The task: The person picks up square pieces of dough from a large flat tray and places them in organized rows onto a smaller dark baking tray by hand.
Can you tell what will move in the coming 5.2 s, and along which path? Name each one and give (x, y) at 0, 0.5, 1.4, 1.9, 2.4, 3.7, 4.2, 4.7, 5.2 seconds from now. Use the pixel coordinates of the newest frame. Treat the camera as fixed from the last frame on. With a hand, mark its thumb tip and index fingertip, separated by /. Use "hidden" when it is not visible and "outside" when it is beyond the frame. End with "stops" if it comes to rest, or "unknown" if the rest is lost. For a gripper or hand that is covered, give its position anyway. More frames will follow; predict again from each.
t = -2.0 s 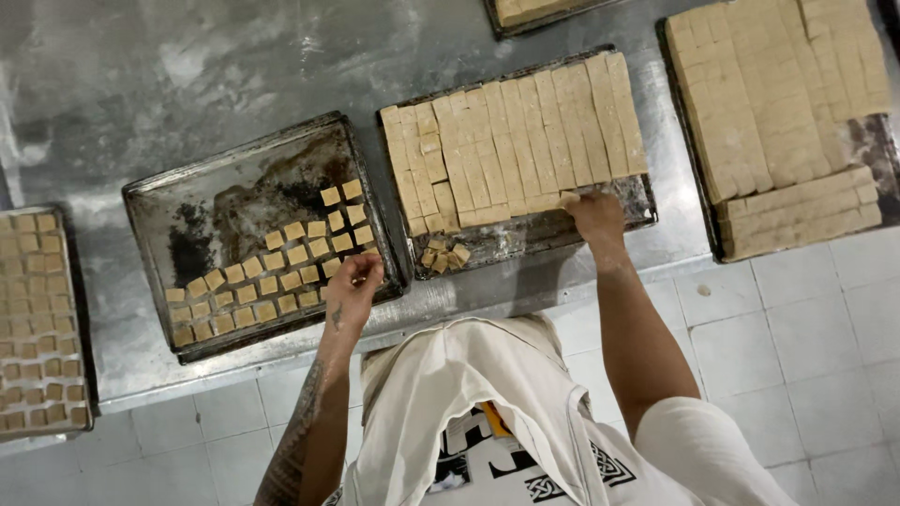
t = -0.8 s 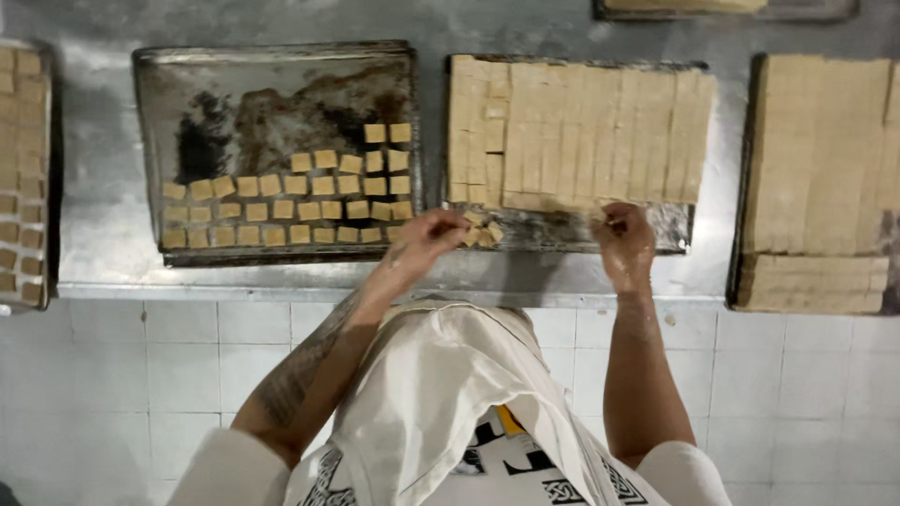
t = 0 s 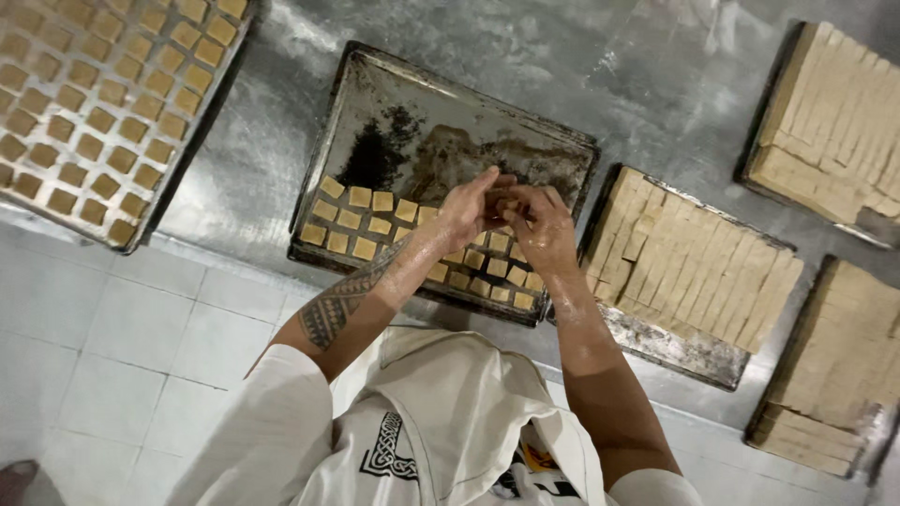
small stack of dough squares: (506, 208) (507, 205) (505, 204) (512, 197) (520, 186) hidden hidden hidden hidden
strip of dough squares: (582, 284) (582, 284) (582, 284) (582, 284) (582, 284) (582, 284) (582, 284) (582, 284) (618, 302)
left hand: (493, 169)/(515, 184) (501, 196)/(517, 187) (490, 179)/(508, 181) (503, 175)/(519, 180) (513, 182)/(512, 173) (483, 194)/(485, 167) (494, 241)/(488, 224) (558, 296)/(553, 278) (566, 310)/(560, 295)
right hand: (509, 215)/(515, 195) (544, 196)/(545, 192) (569, 196)/(551, 191) (514, 207)/(522, 200) (537, 187)/(534, 185) (570, 228)/(578, 220) (638, 333)/(647, 321) (685, 335)/(692, 333) (681, 331)/(685, 329)

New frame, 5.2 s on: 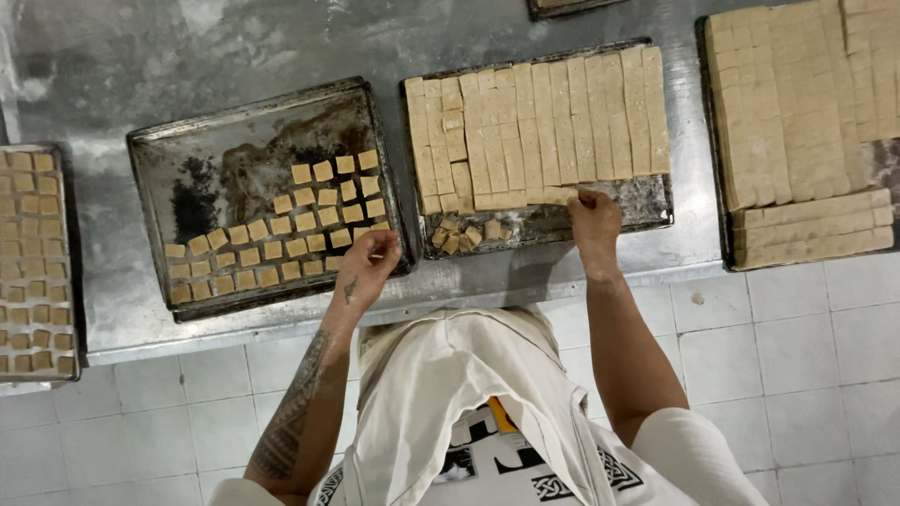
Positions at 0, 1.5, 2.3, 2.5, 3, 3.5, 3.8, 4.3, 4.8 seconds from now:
strip of dough squares: (560, 195) (432, 155) (285, 144) (282, 148) (256, 145) (256, 145) (277, 144) (258, 144) (263, 147)
left hand: (398, 248)/(395, 237) (279, 209)/(276, 194) (285, 160)/(287, 143) (279, 151)/(282, 145) (271, 200)/(271, 180) (276, 198)/(270, 168) (284, 157)/(289, 129) (275, 161)/(277, 152) (295, 182)/(295, 155)
right hand: (573, 197)/(582, 193) (434, 158)/(446, 145) (305, 154)/(293, 132) (304, 139)/(306, 134) (297, 189)/(293, 175) (278, 169)/(292, 156) (308, 138)/(297, 120) (311, 156)/(313, 150) (322, 170)/(310, 149)

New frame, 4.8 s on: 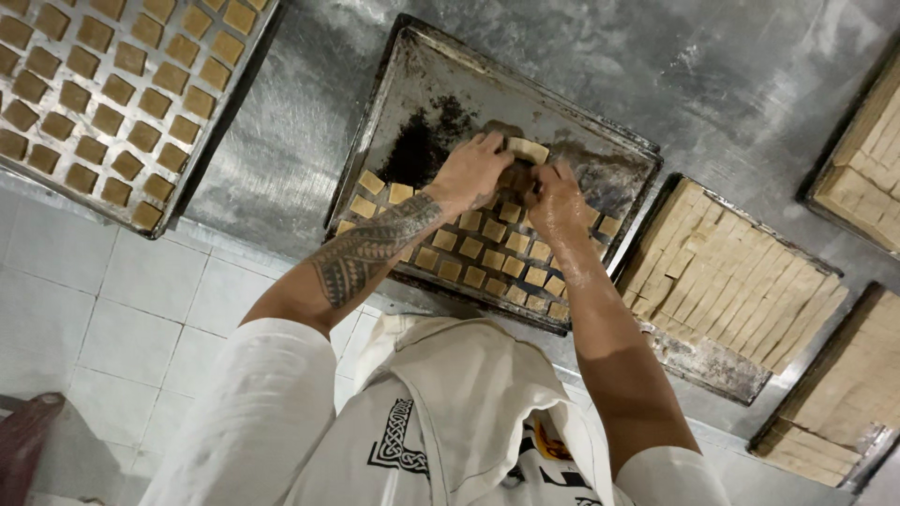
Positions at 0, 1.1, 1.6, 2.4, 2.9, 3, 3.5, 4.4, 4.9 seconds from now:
left hand: (488, 177)/(507, 155) (451, 147)/(436, 144) (416, 178)/(429, 143) (509, 153)/(523, 139) (408, 153)/(403, 157) (399, 169)/(393, 169) (373, 173)/(385, 155) (502, 160)/(515, 146) (497, 163)/(506, 155)
right hand: (531, 193)/(536, 169) (497, 160)/(502, 159) (445, 183)/(456, 162) (550, 164)/(546, 152) (544, 164)/(553, 161) (535, 167)/(544, 165) (520, 176)/(528, 169) (538, 175)/(540, 159) (538, 171)/(537, 159)

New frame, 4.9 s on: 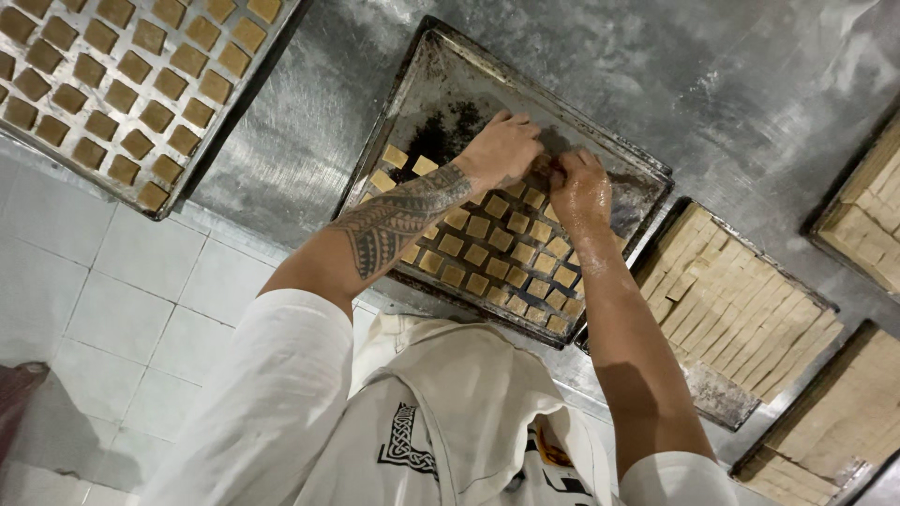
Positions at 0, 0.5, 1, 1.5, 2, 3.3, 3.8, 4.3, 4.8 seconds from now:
left hand: (518, 162)/(527, 156) (517, 121)/(512, 111) (427, 135)/(435, 124) (462, 135)/(472, 121) (531, 161)/(540, 138) (398, 122)/(399, 97) (357, 183)/(350, 163) (388, 221)/(378, 204) (515, 279)/(511, 256)
right hand: (559, 174)/(559, 162) (568, 159)/(575, 157) (477, 155)/(480, 137) (541, 154)/(546, 139) (556, 170)/(567, 160) (635, 221)/(650, 214) (628, 215)/(633, 209) (645, 268)/(651, 263) (694, 375)/(689, 369)

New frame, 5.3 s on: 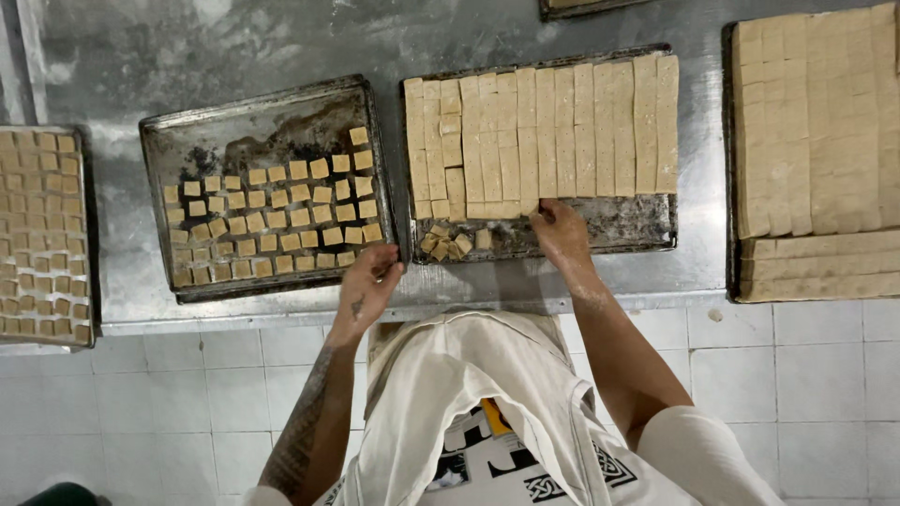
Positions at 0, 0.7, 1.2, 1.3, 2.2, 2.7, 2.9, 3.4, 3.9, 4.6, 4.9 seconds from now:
bunch of dough squares: (517, 209) (524, 212) (578, 210) (576, 209) (311, 153) (307, 149) (312, 154) (296, 160) (311, 164) (312, 160) (304, 174)
left hand: (401, 265)/(393, 247) (390, 263)/(386, 248) (326, 257)/(328, 248) (320, 253)/(323, 245) (313, 160)/(308, 145) (303, 154)/(312, 142) (311, 160)/(314, 147) (294, 160)/(296, 167) (306, 166)/(307, 165) (303, 161)/(309, 160) (296, 155)/(303, 157)
right hand: (533, 215)/(542, 205) (529, 209)/(545, 210) (571, 210)/(576, 214) (579, 206)/(583, 209) (319, 156)/(329, 151) (333, 125)/(339, 125) (317, 142)/(323, 141) (351, 151)/(349, 140) (323, 155)/(334, 143) (319, 153)/(331, 152) (312, 148)/(325, 143)

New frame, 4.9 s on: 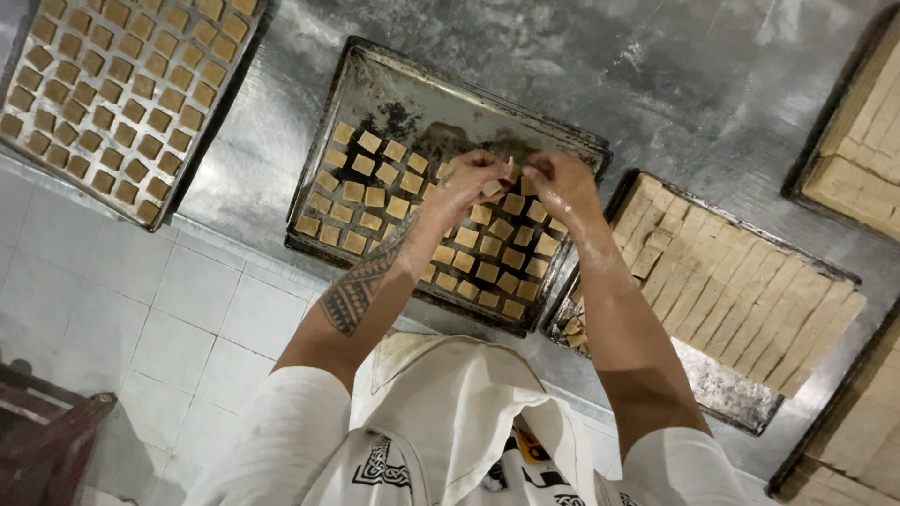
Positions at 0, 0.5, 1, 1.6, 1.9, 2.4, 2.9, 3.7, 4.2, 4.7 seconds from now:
bunch of dough squares: (494, 184) (458, 184) (460, 190) (433, 197) (451, 200) (482, 185) hidden hidden hidden hidden
square dough piece: hidden hidden hidden hidden hidden hidden (524, 160) (549, 185) stops
left hand: (503, 167)/(502, 169) (469, 163)/(469, 163) (470, 167)/(469, 168) (429, 179)/(432, 172) (440, 173)/(453, 174) (469, 159)/(483, 166) (465, 154)/(462, 156) (459, 161)/(452, 146) (462, 240)/(453, 238) (565, 321)/(558, 306)
right hand: (526, 172)/(533, 170) (531, 176)/(538, 166) (528, 189)/(533, 170) (543, 188)/(550, 170) (529, 194)/(540, 178) (489, 191)/(493, 185) (507, 161)/(516, 165) (563, 192)/(571, 187) (680, 371)/(686, 365) (674, 351)/(681, 343)

